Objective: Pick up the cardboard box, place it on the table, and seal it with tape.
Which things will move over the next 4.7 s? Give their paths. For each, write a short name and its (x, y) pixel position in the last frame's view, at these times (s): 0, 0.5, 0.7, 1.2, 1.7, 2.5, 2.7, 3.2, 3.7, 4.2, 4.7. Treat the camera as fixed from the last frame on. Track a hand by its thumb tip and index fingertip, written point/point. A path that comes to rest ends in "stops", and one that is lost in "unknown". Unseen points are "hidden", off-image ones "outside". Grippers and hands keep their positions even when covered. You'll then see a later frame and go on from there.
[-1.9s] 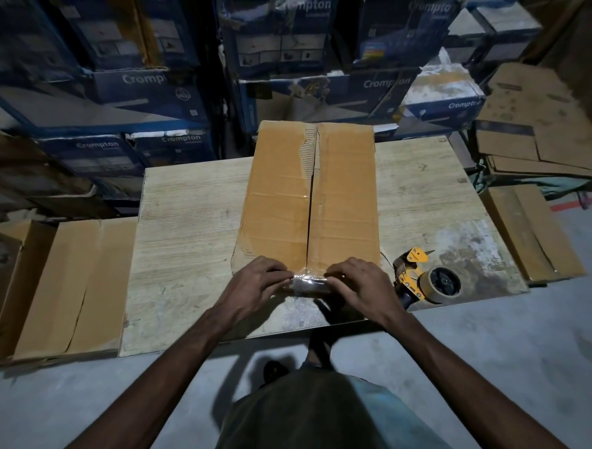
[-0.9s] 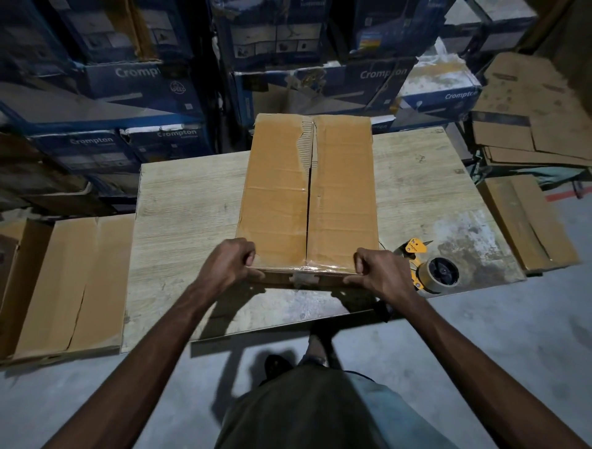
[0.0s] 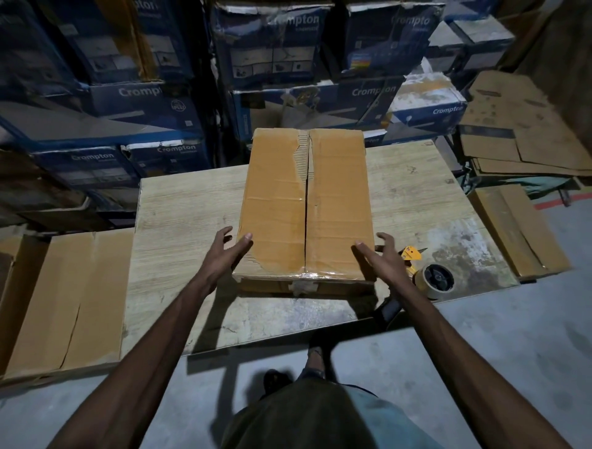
orange-brown cardboard box with torn seam: (306, 206) (263, 218) (246, 225) (257, 223) (278, 221) (283, 212) (297, 205) (302, 203) (305, 207) (325, 213) (313, 201)
yellow and black tape dispenser: (419, 276) (419, 276) (419, 276) (419, 276) (419, 276) (419, 276) (419, 276) (419, 276) (414, 276) (444, 240) (341, 241)
left hand: (250, 234)/(236, 228) (248, 278)/(228, 288) (272, 287)/(260, 312) (304, 273)/(297, 295) (358, 262)/(368, 290) (204, 221)/(201, 233) (234, 243)/(233, 257) (273, 264)/(274, 285) (241, 228)/(218, 229) (271, 260)/(249, 266) (286, 228)/(307, 253)
right hand: (356, 241)/(376, 233) (326, 237)/(335, 212) (306, 203)/(315, 193) (329, 178)/(347, 190) (341, 163)/(363, 162) (315, 257)/(334, 262) (327, 228)/(352, 224) (363, 232)/(384, 222) (384, 279)/(384, 286) (428, 246)/(434, 250) (340, 286)/(347, 263)

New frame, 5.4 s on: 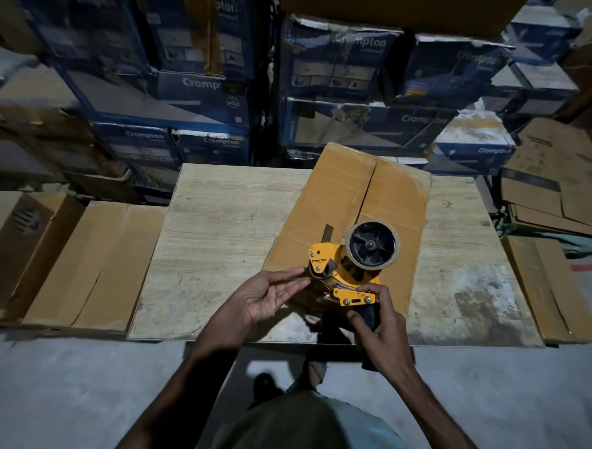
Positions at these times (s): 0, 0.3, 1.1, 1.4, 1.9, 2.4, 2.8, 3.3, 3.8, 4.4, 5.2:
orange-brown cardboard box with torn seam: (356, 215) (356, 215) (356, 215) (356, 215) (356, 215) (356, 215) (356, 215) (356, 215) (356, 215) (356, 215) (369, 237)
yellow and black tape dispenser: (353, 267) (350, 263) (329, 271) (328, 270) (338, 282) (338, 285) (341, 284) (343, 284) (342, 287) (339, 292) (363, 309)
left hand: (297, 277)/(306, 276) (294, 273)/(302, 276) (277, 283)/(278, 266) (256, 272)/(263, 253) (254, 264)/(248, 248) (257, 268)/(252, 255) (263, 273)/(258, 266) (261, 285)/(261, 262) (264, 283)/(264, 285) (263, 284)/(262, 257) (255, 299)/(280, 261)
right hand: (350, 311)/(358, 289) (347, 309)/(355, 287) (335, 317)/(341, 287) (352, 311)/(344, 290) (367, 319)/(359, 297) (366, 318)/(359, 294) (367, 318)/(360, 296) (369, 318)/(361, 292) (368, 318)/(362, 294) (366, 322)/(360, 291) (384, 331)/(374, 307)

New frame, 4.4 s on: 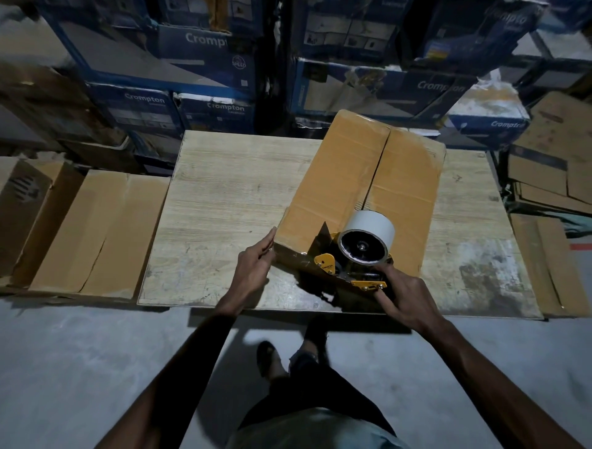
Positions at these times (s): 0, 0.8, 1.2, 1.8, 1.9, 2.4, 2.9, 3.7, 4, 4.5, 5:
orange-brown cardboard box with torn seam: (364, 196) (379, 201) (381, 207) (377, 204) (378, 203) (383, 208) (378, 207) (394, 212) (399, 209) (408, 210) (407, 210)
yellow and black tape dispenser: (356, 256) (361, 265) (400, 281) (399, 281) (401, 281) (435, 296) (439, 298) (450, 320) (431, 318) (432, 308) (462, 324)
left hand: (274, 252)/(272, 226) (265, 266)/(290, 230) (291, 257)/(293, 229) (337, 297)/(347, 285) (334, 299)/(345, 284) (332, 301)/(362, 263) (367, 318)/(381, 301) (357, 315)/(395, 283) (375, 317)/(397, 285) (358, 318)/(401, 284) (367, 320)/(404, 282)
right hand: (377, 289)/(372, 259) (395, 297)/(386, 275) (440, 317)/(428, 293) (438, 318)/(428, 294) (439, 317)/(429, 293) (473, 335)/(465, 310) (475, 336)/(465, 312) (479, 351)/(474, 331) (454, 348)/(447, 329) (449, 349)/(448, 332) (455, 348)/(456, 339)

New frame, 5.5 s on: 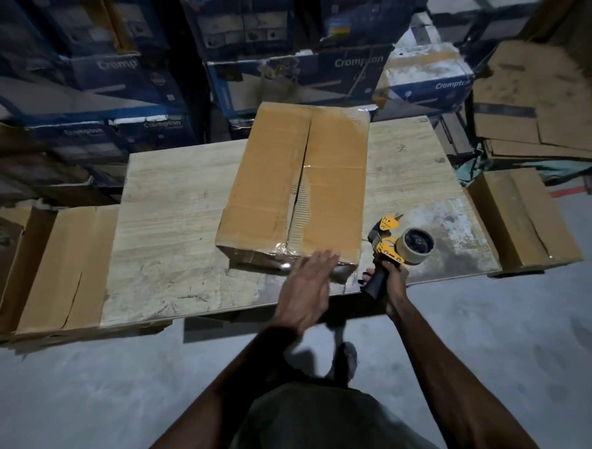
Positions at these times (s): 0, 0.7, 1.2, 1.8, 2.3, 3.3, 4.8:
orange-brown cardboard box with torn seam: (298, 187) (297, 186) (298, 185) (296, 185) (296, 184) (299, 184) (301, 164)
left hand: (327, 278)/(336, 248) (218, 253)/(231, 227) (226, 249)/(230, 228) (236, 260)/(240, 239) (279, 257)/(276, 254) (242, 251)/(227, 241) (241, 198)/(228, 180)
right hand: (379, 263)/(378, 267) (356, 274)/(352, 244) (341, 263)/(349, 246) (332, 280)/(348, 247) (289, 254)/(293, 250) (337, 266)/(353, 258) (340, 217)/(361, 205)

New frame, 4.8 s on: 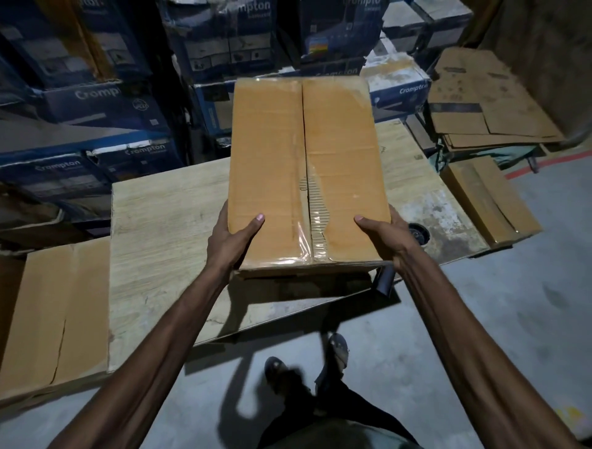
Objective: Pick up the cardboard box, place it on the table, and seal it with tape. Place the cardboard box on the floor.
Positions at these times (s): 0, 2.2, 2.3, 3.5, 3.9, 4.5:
orange-brown cardboard box with torn seam: (307, 174) (522, 154) (496, 163) (446, 199) stops
left hand: (263, 213)/(241, 197) (521, 159)/(492, 161) (498, 166)/(472, 170) (472, 219)/(452, 216) (565, 191)/(556, 186) (566, 231)/(547, 232)
right hand: (355, 219)/(369, 206) (566, 166)/(565, 166) (534, 175)/(533, 171) (490, 205)/(492, 202) (558, 179)/(551, 178) (546, 221)/(533, 220)

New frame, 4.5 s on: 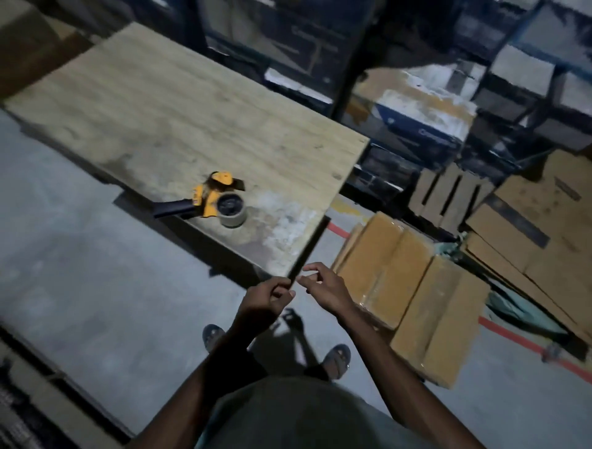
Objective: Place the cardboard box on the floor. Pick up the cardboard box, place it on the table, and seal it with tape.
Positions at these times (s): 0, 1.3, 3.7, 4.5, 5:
large plain tan cardboard box: hidden outside (27, 45) outside outside
left hand: (295, 294)/(292, 287) outside (18, 39)/(28, 50) outside outside
right hand: (297, 276)/(300, 272) outside (51, 61)/(80, 84) outside outside

